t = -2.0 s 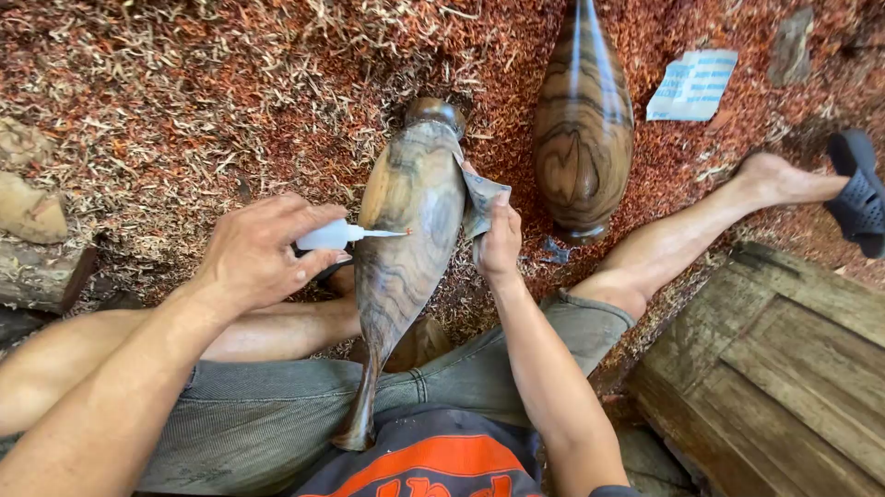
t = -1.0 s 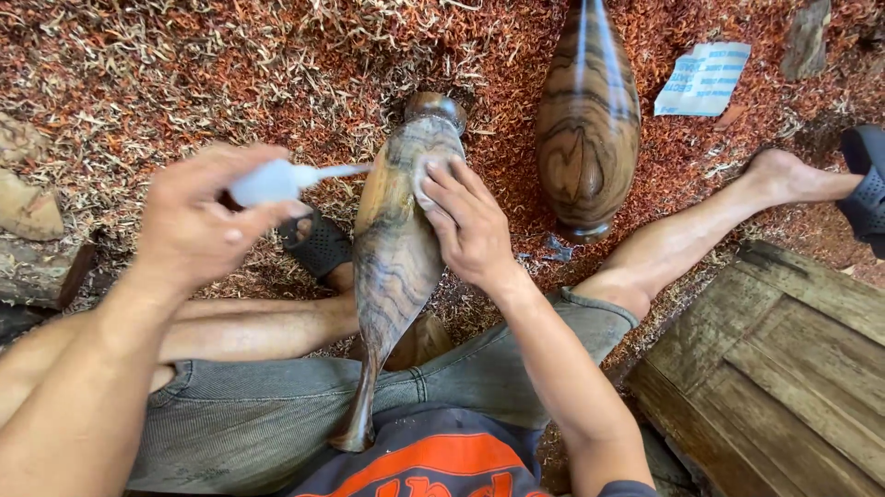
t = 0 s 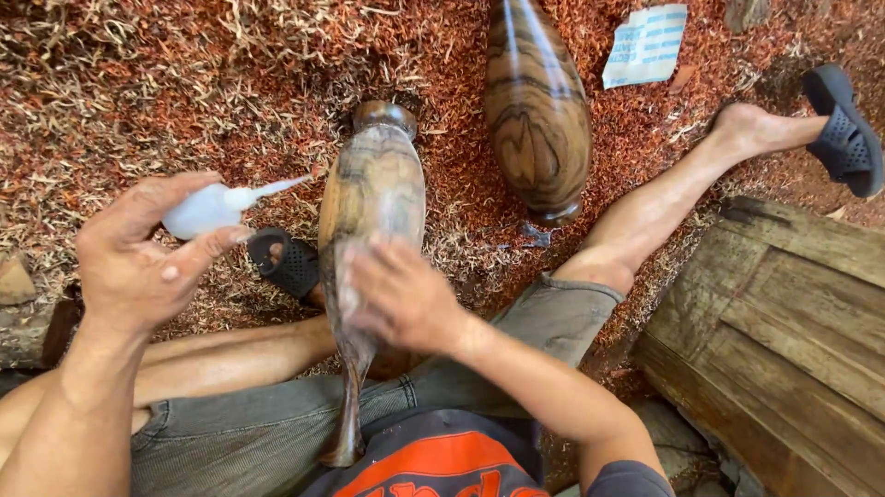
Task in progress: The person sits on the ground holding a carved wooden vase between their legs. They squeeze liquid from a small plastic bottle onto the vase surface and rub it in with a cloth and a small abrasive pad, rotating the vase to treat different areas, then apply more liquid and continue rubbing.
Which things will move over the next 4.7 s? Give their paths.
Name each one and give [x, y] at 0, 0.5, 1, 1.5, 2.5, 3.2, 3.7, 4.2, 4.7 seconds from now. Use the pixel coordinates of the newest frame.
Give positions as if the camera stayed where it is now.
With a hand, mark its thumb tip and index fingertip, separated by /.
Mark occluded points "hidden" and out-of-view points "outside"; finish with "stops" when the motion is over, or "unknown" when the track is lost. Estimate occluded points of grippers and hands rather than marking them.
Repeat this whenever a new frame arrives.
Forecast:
dull sanded wooden vase: [371, 242] [371, 242] [389, 249] [369, 360] [369, 360] [379, 244] [367, 249] [360, 236] [376, 247]
small plastic squeeze bottle: [210, 210] [69, 120] [58, 85] stops
worn sandpaper piece with printed backing: [359, 276] [480, 206] [449, 261] [445, 287] [479, 294] [397, 299] [375, 272] [397, 153] [403, 165]
left hand: [243, 233]/[210, 187] [73, 119]/[67, 110] [402, 298]/[393, 245] [412, 308]/[408, 280] [452, 325]/[448, 347] [388, 348]/[324, 285] [360, 370]/[342, 300] [355, 372]/[360, 358] [78, 135]/[94, 141]
right hand: [348, 320]/[346, 267] [539, 181]/[491, 160] [494, 212]/[454, 212] [440, 244]/[419, 252] [485, 309]/[506, 272] [399, 324]/[391, 290] [362, 310]/[358, 278] [390, 178]/[395, 140] [376, 219]/[375, 176]

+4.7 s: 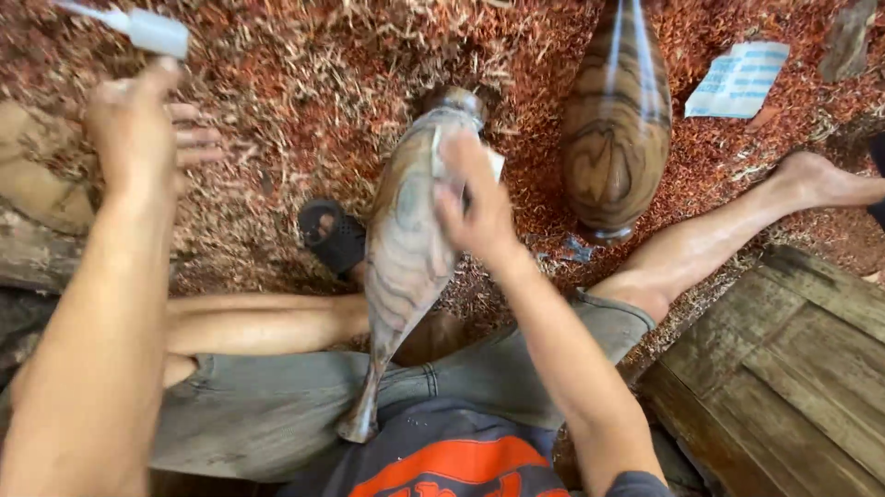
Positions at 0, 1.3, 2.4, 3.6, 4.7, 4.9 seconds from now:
small plastic squeeze bottle: [153, 32] [337, 236] [367, 208] [349, 200] [274, 158] [273, 156]
worn sandpaper piece with printed backing: [467, 160] [495, 137] [559, 193] [492, 222] [448, 148] [437, 218]
left hand: [165, 81]/[176, 89] [338, 261]/[350, 205] [373, 230]/[376, 189] [355, 227]/[363, 187] [288, 187]/[287, 135] [286, 188]/[284, 131]
right hand: [431, 209]/[438, 167] [502, 146]/[487, 128] [603, 188]/[597, 173] [510, 208]/[495, 196] [451, 182]/[435, 165] [421, 259]/[408, 237]

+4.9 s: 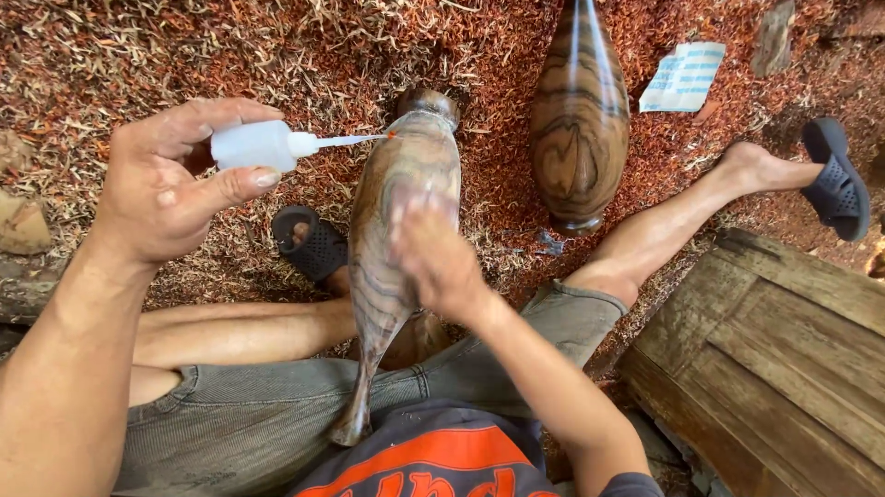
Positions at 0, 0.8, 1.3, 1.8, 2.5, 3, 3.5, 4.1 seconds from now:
dull sanded wooden vase: [397, 235] [397, 235] [397, 235] [397, 235] [397, 235] [397, 235] [406, 223] [414, 223]
small plastic squeeze bottle: [260, 146] [312, 190] [349, 187] [315, 166] [203, 100] [177, 59] stops
worn sandpaper piece with printed backing: [419, 210] [476, 211] [477, 214] [460, 155] [415, 247] [508, 210] [487, 211] [484, 203]
left hand: [273, 179]/[269, 121] [319, 215]/[327, 176] [357, 211]/[360, 173] [323, 193]/[330, 150] [218, 119]/[182, 74] [71, 86]/[49, 74] [431, 340]/[352, 262] [418, 335]/[408, 343]
right hand: [405, 251]/[391, 230] [505, 198]/[478, 190] [503, 196]/[476, 183] [463, 189]/[453, 168] [402, 292]/[393, 273] [546, 195]/[529, 183] [513, 200]/[523, 195] [487, 186]/[481, 168]

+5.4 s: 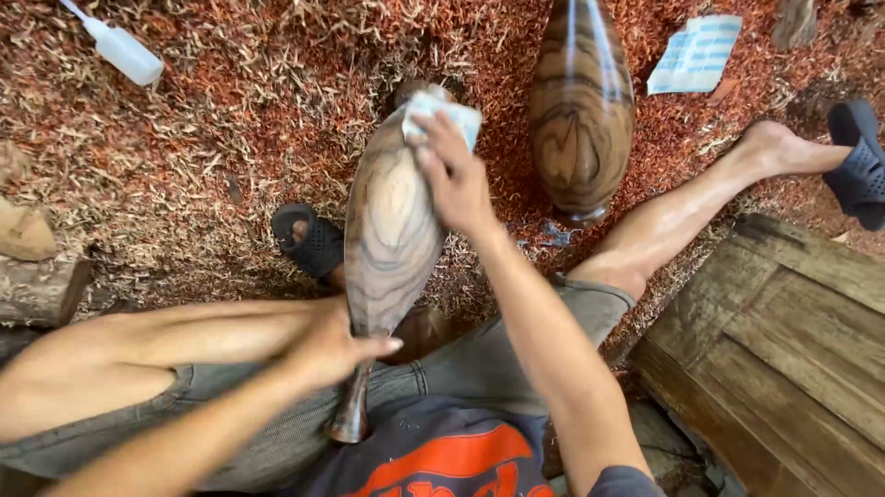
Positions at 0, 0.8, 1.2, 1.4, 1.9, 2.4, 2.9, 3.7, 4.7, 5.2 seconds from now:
dull sanded wooden vase: [394, 232] [390, 225] [385, 215] [389, 215] [390, 222] stops
small plastic squeeze bottle: [126, 54] [126, 54] [126, 54] [126, 54] [126, 54] [131, 54] [125, 58] [297, 283] [327, 263] [334, 254]
worn sandpaper piece with printed backing: [442, 124] [453, 165] [431, 137] [387, 269] [400, 295] [400, 233] [431, 142] [453, 353] [454, 209] [462, 217]
left hand: [394, 343]/[384, 309] [393, 345]/[382, 324] [399, 328]/[360, 301] [383, 331]/[363, 287] [374, 344]/[327, 274] [170, 77]/[117, 79] [116, 48]/[94, 62] [290, 280]/[288, 231] [313, 271]/[315, 225] [314, 264]/[315, 218]
right hand: [422, 168]/[407, 150] [424, 209]/[414, 191] [419, 172]/[408, 149] [388, 318]/[364, 308] [391, 326]/[375, 311] [403, 269]/[379, 261] [400, 173]/[391, 162] [502, 339]/[481, 338] [458, 189]/[451, 196] [479, 197]/[456, 196]

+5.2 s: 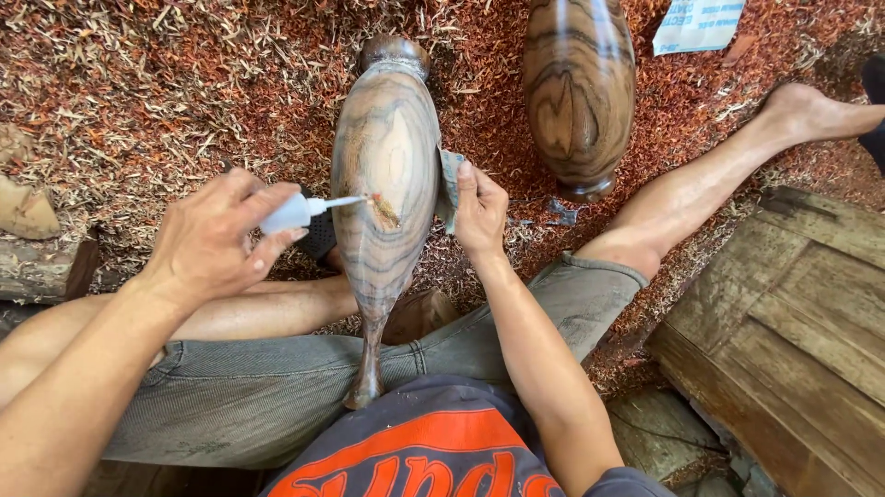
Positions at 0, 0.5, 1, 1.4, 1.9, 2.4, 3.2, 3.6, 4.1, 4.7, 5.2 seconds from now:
small plastic squeeze bottle: [290, 211] [307, 225] [318, 195] [168, 236] [31, 248] [50, 195] [23, 219] [18, 217] [84, 198] [216, 220] [264, 213]
worn sandpaper piece with printed backing: [449, 189] [448, 183] [455, 180] [411, 140] [380, 175] [382, 238] [380, 179] [395, 124] [388, 186] [394, 123] [393, 156]
left hand: [293, 236]/[292, 189] [303, 244]/[314, 203] [321, 210]/[327, 170] [233, 255]/[214, 198] [175, 238]/[139, 178] [162, 187]/[127, 128] [155, 196]/[113, 136] [132, 220]/[72, 167] [150, 216]/[95, 157] [222, 232]/[195, 173] [248, 235]/[237, 179]
right hand: [464, 166]/[443, 168] [468, 161]/[446, 177] [482, 163]/[459, 163] [425, 170]/[423, 144] [389, 212]/[369, 191] [364, 282]/[357, 259] [363, 206]/[360, 186] [405, 159]/[393, 136] [402, 212]/[389, 191] [410, 146]/[398, 122] [402, 184]/[392, 165]

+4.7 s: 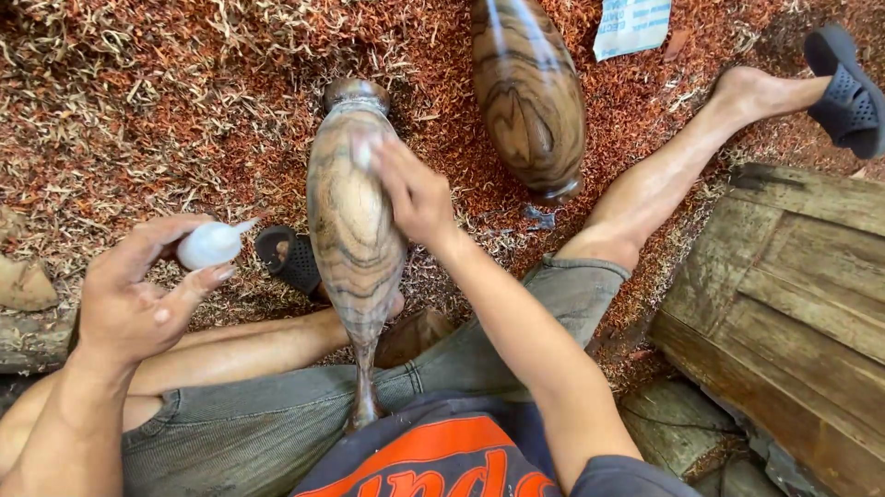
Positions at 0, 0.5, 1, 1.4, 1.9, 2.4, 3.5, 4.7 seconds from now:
dull sanded wooden vase: [357, 228] [357, 228] [357, 228] [357, 228] [357, 228] [357, 228] [357, 228] [397, 225]
small plastic squeeze bottle: [210, 244] [242, 240] [297, 225] [282, 223] [144, 236] outside [37, 104] [43, 145]
worn sandpaper piece with printed backing: [369, 152] [372, 181] [436, 192] [430, 202] [376, 264] [353, 245] [474, 199] [325, 241]
left hand: [224, 268]/[194, 218] [247, 267]/[232, 219] [292, 250]/[299, 205] [278, 252]/[288, 209] [161, 265]/[140, 227] [22, 216]/[13, 181] [90, 118]/[0, 100] [359, 282]/[367, 244]
right hand: [386, 170]/[373, 151] [385, 206]/[373, 189] [452, 177]/[435, 172] [449, 190]/[432, 186] [371, 289]/[366, 268] [368, 272]/[351, 258] [520, 184]/[500, 170] [408, 326]/[411, 323]

